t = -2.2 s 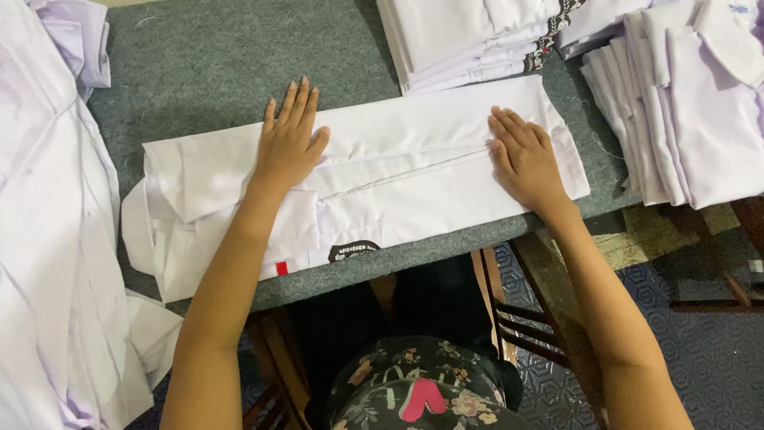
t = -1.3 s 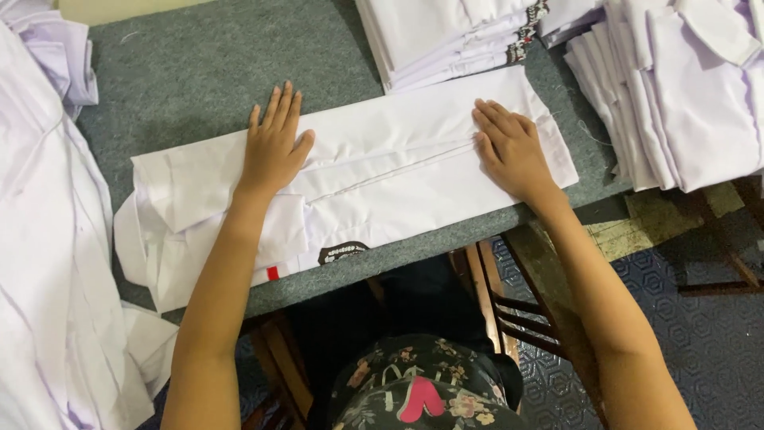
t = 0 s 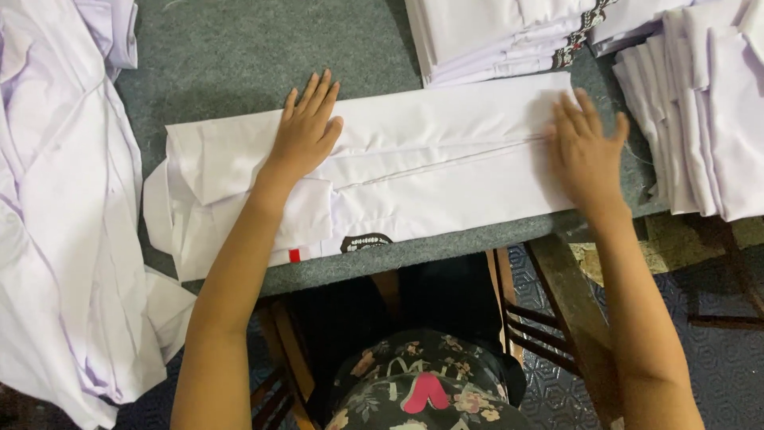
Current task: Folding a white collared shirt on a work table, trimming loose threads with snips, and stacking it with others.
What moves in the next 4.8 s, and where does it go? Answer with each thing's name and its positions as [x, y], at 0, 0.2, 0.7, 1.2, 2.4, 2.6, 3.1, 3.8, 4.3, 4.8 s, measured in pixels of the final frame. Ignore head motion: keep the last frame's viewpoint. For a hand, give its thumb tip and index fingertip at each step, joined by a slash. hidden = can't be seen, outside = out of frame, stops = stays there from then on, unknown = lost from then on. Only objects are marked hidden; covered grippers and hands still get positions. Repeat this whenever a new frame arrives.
left hand: [337, 118]/[337, 82] [336, 118]/[337, 83] [337, 120]/[338, 84] [348, 119]/[347, 78] [264, 200]/[249, 160] [341, 198]/[335, 157] [298, 193]/[290, 156] [232, 204]/[213, 166] [305, 199]/[305, 161] [382, 215]/[393, 181]
right hand: [550, 128]/[555, 103] [501, 153]/[494, 120] [502, 148]/[498, 129] [447, 171]/[431, 138] [517, 155]/[515, 123] [380, 201]/[363, 173] [386, 180]/[377, 148] [547, 151]/[545, 117] [485, 190]/[473, 168] [498, 186]/[491, 161]

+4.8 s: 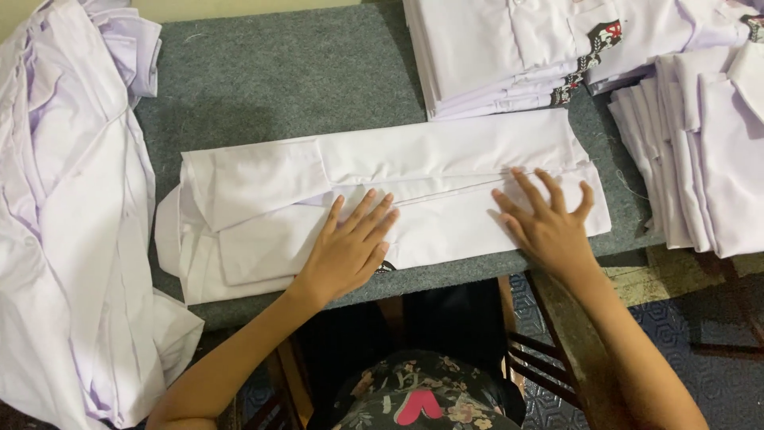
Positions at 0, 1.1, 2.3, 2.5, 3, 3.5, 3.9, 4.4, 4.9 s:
white collared shirt: [384, 201] [377, 213] [344, 211] [342, 212] stops
left hand: [388, 245]/[399, 212] [538, 132]/[562, 106] [465, 101]/[467, 122] [470, 139]/[470, 119] [469, 153]/[477, 145] [476, 177]/[475, 166] [475, 157]/[471, 159] [475, 151]/[470, 161] [460, 134]/[471, 112]
right hand: [500, 219]/[494, 195] [568, 233]/[605, 226] [495, 234]/[488, 205] [492, 234]/[482, 206] [493, 225]/[483, 210] [494, 188]/[498, 178] [490, 187]/[489, 182] [479, 201]/[484, 189] [507, 174]/[510, 154]

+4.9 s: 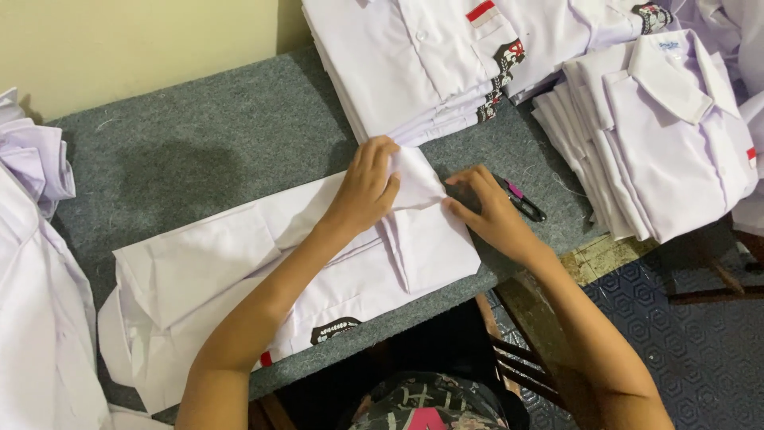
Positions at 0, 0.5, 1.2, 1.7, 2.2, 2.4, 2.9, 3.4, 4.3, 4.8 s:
white collared shirt: [292, 277] [297, 280] [307, 286] stops
left hand: [395, 173]/[401, 152] [415, 151]/[394, 151] [434, 160]/[414, 182] [441, 162]/[432, 168] stops
right hand: [448, 204]/[447, 184] [470, 288]/[477, 263] [473, 293]/[487, 275] [494, 289]/[488, 272] [487, 284]/[499, 260] [487, 283]/[496, 258] [484, 287]/[486, 263] [486, 288]/[482, 272] [472, 279]/[477, 267] [471, 280]/[476, 264]

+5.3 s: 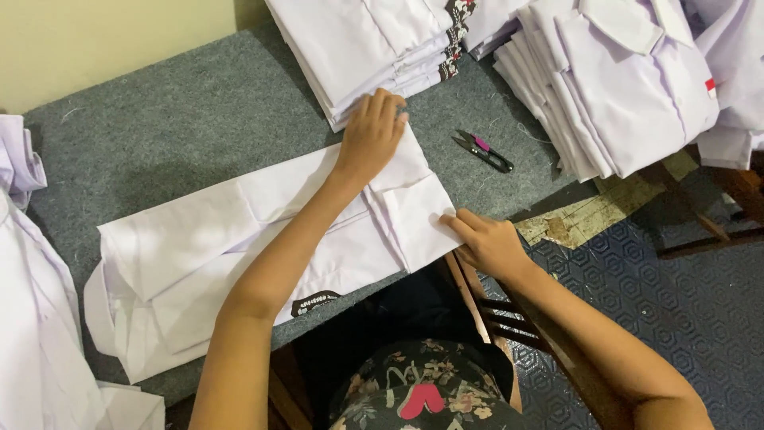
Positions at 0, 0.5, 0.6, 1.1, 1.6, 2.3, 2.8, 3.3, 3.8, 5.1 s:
left hand: [406, 115]/[401, 110] [435, 173]/[431, 146] [436, 173]/[432, 148] [408, 195]/[411, 164] [388, 174]/[399, 153] [392, 166]/[401, 142] [392, 154]/[397, 129] [414, 153]/[419, 140] [412, 154]/[418, 140] [416, 163]/[424, 132]
right hand: [453, 238]/[447, 223] [447, 251]/[433, 230] [443, 249]/[429, 229] [428, 226]/[421, 205] [420, 218]/[407, 186] [407, 206]/[403, 169] [413, 235]/[410, 192] [412, 217]/[414, 176] [411, 215]/[414, 175] [424, 267]/[419, 260]

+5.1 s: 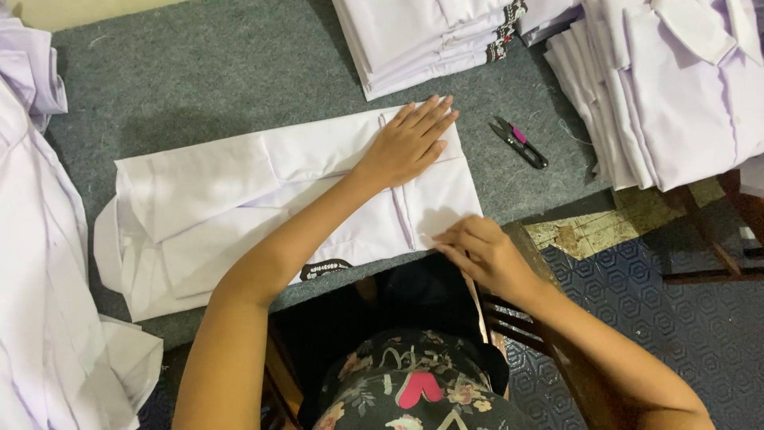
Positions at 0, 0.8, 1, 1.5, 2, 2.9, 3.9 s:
left hand: [445, 144]/[459, 113] [439, 142]/[457, 114] [442, 140]/[454, 110] [448, 142]/[458, 108] [445, 158]/[445, 116] [393, 120]/[393, 107] [449, 173]/[442, 124]
right hand: [439, 251]/[436, 243] [425, 227]/[424, 227] [462, 206]/[458, 207] [463, 175]/[459, 151] [442, 211]/[468, 175] [408, 254]/[412, 241] [476, 148]/[472, 152]

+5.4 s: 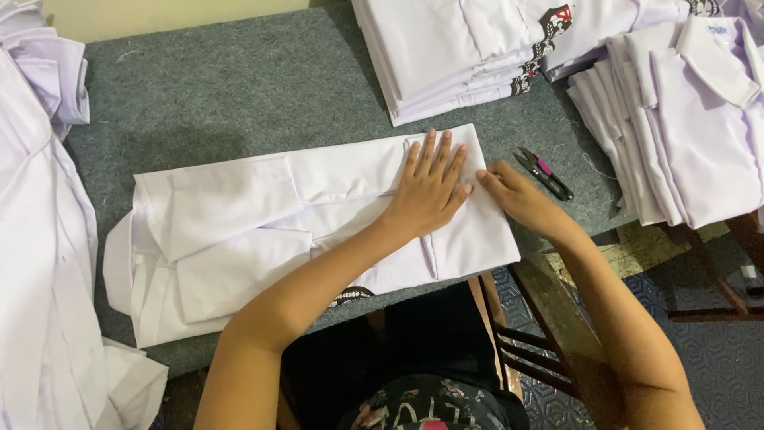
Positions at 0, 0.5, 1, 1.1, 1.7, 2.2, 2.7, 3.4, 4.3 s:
white collared shirt: [313, 232] [313, 229] [296, 229] [292, 228] [232, 230] [224, 232] [209, 240] [214, 243] [213, 245]
left hand: [469, 188]/[463, 146] [458, 164]/[458, 127] [424, 143]/[430, 108] [416, 140]/[426, 101] [280, 162]/[275, 127] [162, 267]/[177, 237] [119, 291]/[151, 249] [110, 349]/[138, 300] [176, 336]/[179, 303]
right hand: [482, 176]/[484, 184] [484, 157]/[469, 154] [433, 153]/[429, 130] [418, 150]/[416, 124] [238, 181]/[237, 117] [152, 243]/[156, 204] [144, 245]/[153, 216] [137, 258]/[144, 224] [162, 238]/[136, 229]

